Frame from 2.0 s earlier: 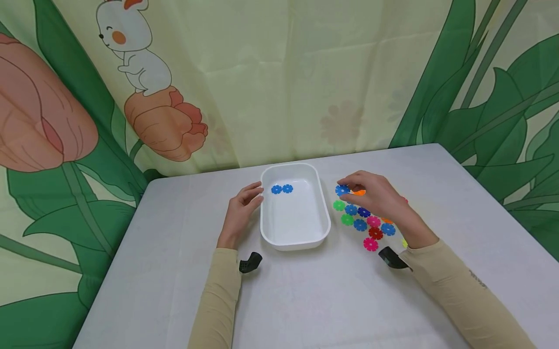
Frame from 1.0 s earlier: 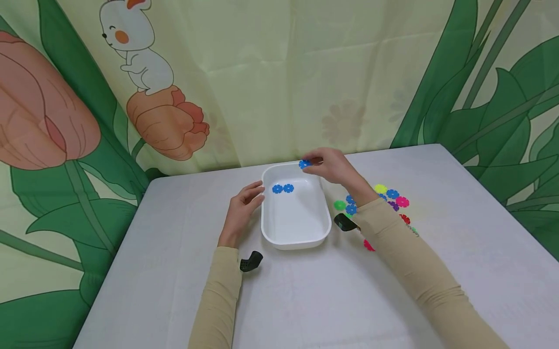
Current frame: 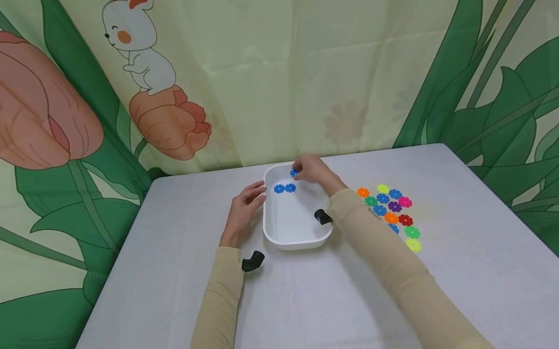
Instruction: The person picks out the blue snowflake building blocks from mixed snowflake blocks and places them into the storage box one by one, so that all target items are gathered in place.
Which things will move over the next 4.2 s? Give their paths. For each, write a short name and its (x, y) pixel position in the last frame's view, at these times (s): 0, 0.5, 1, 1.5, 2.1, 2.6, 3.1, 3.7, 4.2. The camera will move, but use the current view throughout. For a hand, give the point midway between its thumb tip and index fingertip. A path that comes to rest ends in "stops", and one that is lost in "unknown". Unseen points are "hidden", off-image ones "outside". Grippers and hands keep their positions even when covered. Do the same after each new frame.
blue snowflake block: (295, 174) (297, 180) (298, 186) stops
right hand: (296, 174) (299, 181) (303, 183) (303, 183) (303, 184) (303, 185) (300, 183) (315, 165) (348, 179)

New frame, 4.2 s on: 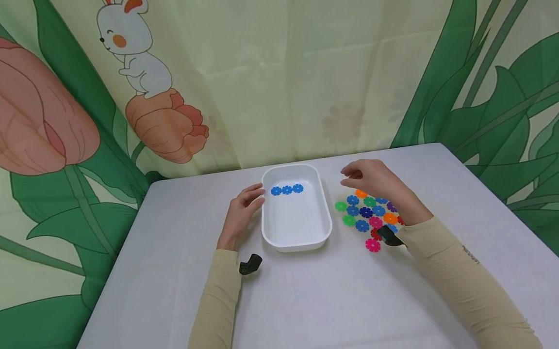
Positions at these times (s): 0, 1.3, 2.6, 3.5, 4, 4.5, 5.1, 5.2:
blue snowflake block: (391, 228) (391, 228) (391, 232) (390, 231) (388, 229) (381, 215) (359, 198) (353, 194)
right hand: (346, 180) (395, 227) (394, 237) (390, 238) (389, 234) (382, 220) (360, 200) (355, 196)

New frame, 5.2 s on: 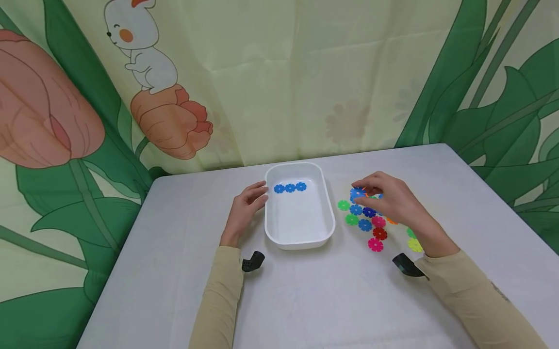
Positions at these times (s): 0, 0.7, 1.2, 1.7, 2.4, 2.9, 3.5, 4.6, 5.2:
blue snowflake block: (357, 193) (331, 162) (307, 162) (297, 166) (287, 176) (283, 183) (281, 194) (281, 199) (280, 200)
right hand: (359, 195) (332, 163) (309, 163) (299, 168) (288, 177) (283, 184) (283, 196) stops

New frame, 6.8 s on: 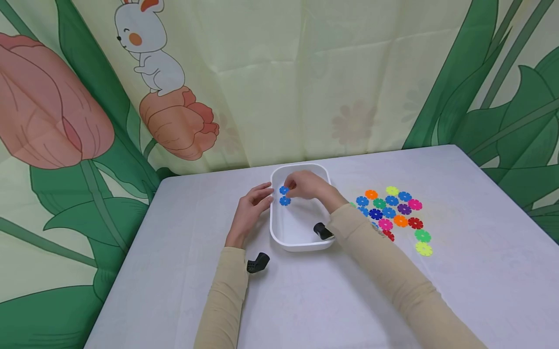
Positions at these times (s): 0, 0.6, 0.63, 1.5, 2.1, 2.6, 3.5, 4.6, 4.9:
right hand: (289, 192) (313, 179) (316, 179) (367, 202) (372, 222) (372, 227) (372, 230) stops

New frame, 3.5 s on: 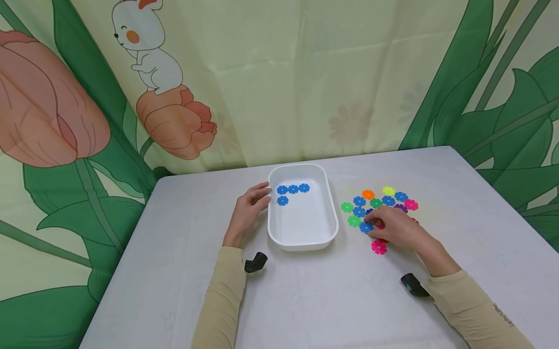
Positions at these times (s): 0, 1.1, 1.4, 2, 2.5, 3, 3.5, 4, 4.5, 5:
blue snowflake block: (367, 227) (365, 225) (365, 226) (366, 226) (367, 217) (359, 201) (344, 173) (334, 164) (319, 162) (307, 164)
right hand: (370, 230) (367, 230) (366, 230) (366, 229) (368, 221) (361, 205) (345, 175) (335, 166) (319, 164) (307, 166)

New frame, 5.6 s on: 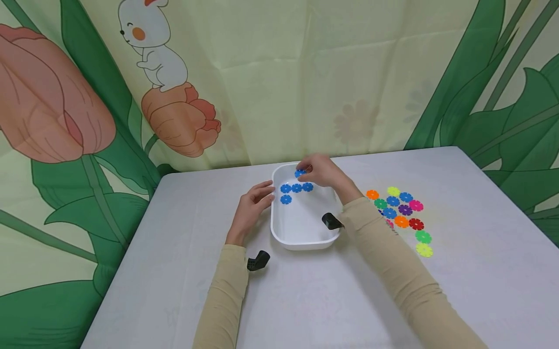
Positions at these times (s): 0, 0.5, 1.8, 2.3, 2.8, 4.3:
blue snowflake block: (300, 174) (299, 182) (299, 196) stops
right hand: (301, 175) (299, 184) (300, 198) (301, 197) (300, 197) (296, 183)

